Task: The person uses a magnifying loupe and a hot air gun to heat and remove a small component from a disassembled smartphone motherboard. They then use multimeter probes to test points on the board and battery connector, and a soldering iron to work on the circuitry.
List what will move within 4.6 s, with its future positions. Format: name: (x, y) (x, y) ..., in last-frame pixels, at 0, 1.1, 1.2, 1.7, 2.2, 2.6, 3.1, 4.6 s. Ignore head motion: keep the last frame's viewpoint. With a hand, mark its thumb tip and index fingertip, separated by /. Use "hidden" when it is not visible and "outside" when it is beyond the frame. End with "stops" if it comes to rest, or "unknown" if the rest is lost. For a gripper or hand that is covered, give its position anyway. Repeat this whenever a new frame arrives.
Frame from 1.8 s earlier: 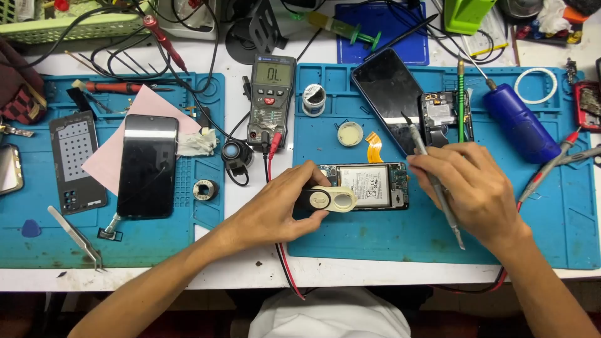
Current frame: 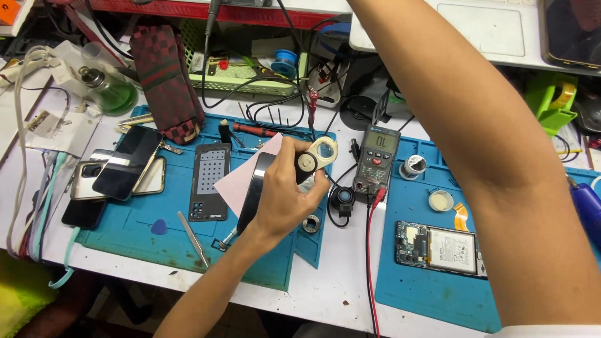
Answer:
folding magnifying loupe: (313, 158) (292, 143) (290, 143) (227, 44) (238, 2) (392, 159) outside (436, 259)
black corded soldering iron: hidden outside outside outside outside outside hidden (514, 244)
left hand: (320, 171)/(312, 150) (306, 157)/(289, 136) (305, 156)/(288, 134) (252, 65)/(225, 45) (272, 29)/(230, 1) (404, 191)/(394, 163) outside/(493, 334) (432, 272)/(437, 252)

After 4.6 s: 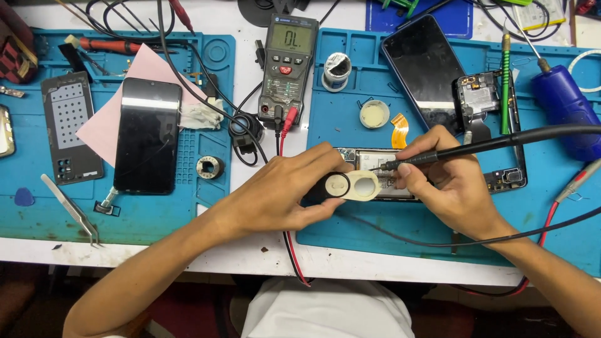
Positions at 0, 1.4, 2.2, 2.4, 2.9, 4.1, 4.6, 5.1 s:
folding magnifying loupe: (345, 186) (343, 187) (342, 178) (339, 183) (335, 175) (346, 194) stops
black corded soldering iron: (446, 153) (432, 177) (435, 173) (434, 174) (433, 185) (430, 178) (430, 182) (429, 186)
left hand: (340, 203)/(346, 177) (331, 193)/(346, 177) (337, 190)/(342, 169) (328, 191)/(341, 172) (326, 187)/(341, 160) (331, 202)/(352, 183) stops
right hand: (402, 169)/(402, 160) (388, 187)/(388, 174) (391, 182)/(394, 173) (391, 181)/(393, 172) (388, 183)/(392, 178) (387, 182)/(387, 174) (384, 184)/(385, 177) (384, 185)/(383, 178)

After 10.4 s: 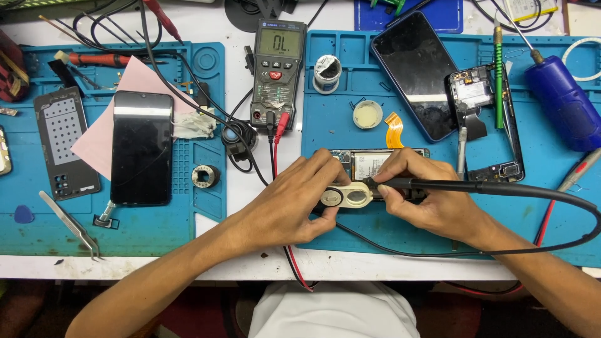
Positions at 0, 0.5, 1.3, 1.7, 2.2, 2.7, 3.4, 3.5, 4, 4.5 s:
black corded soldering iron: (427, 184) (427, 184) (427, 185) (427, 184) (426, 184) (426, 185) (426, 184) (426, 184) (431, 182) (452, 167)
right hand: (380, 186)/(378, 178) (380, 186)/(378, 177) (380, 187)/(378, 178) (379, 186)/(377, 178) (380, 185)/(378, 179) (379, 186)/(377, 177) (380, 186)/(378, 178) (379, 185)/(377, 178) (385, 181)/(385, 176) (410, 161)/(411, 159)

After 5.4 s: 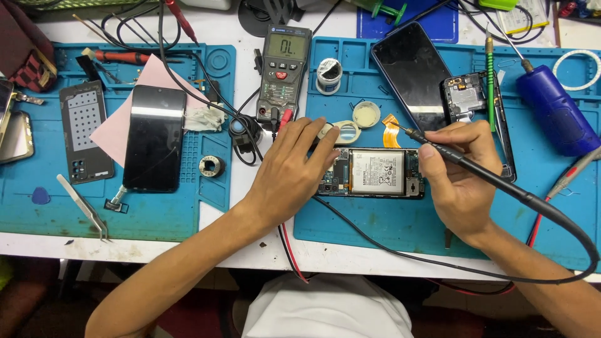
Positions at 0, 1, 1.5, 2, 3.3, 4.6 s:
folding magnifying loupe: (336, 132) (323, 137) stops
black corded soldering iron: (455, 157) outside outside outside (531, 131) (491, 123)
red multimeter probe: (573, 174) (573, 174) (565, 183) (590, 232) (279, 139) (308, 155)
black multimeter probe: hidden outside (587, 171) outside (438, 145) (404, 162)
left hand: (335, 150)/(333, 129) (287, 175)/(274, 174) (311, 190)/(299, 185) (345, 199)/(334, 199) (307, 158)/(304, 146) (326, 175)/(325, 163)
right hand: (426, 146)/(434, 140) outside (594, 166)/(596, 161) outside/(600, 162) (475, 140)/(487, 134) (432, 164)/(474, 164)

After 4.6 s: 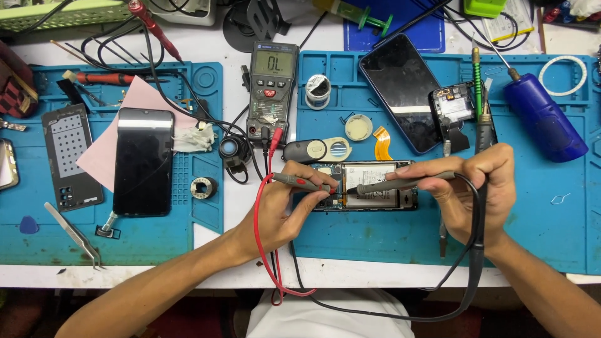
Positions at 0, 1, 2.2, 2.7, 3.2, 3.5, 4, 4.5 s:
black corded soldering iron: (483, 141) (479, 140) (572, 223) (581, 248) (592, 278) (458, 169) (414, 186) (420, 185)
red multimeter probe: (302, 183) (305, 184) (563, 190) (582, 176) outside stops
black multimeter probe: (399, 184) (397, 184) (563, 206) (577, 198) (596, 186) stops
small copper wire spool: (203, 188) (203, 188) (203, 188) (203, 188) (251, 199) (331, 182) (334, 202) (358, 221)
left hand: (321, 195)/(319, 183) (322, 195)/(320, 183) (294, 172)/(292, 154) (213, 211)/(195, 175) (252, 220)/(259, 187) (337, 192)/(352, 176) (333, 215)/(350, 202) (352, 227)/(362, 226)
right hand: (427, 182)/(468, 182) (425, 184)/(463, 184) (555, 192)/(549, 196) unknown

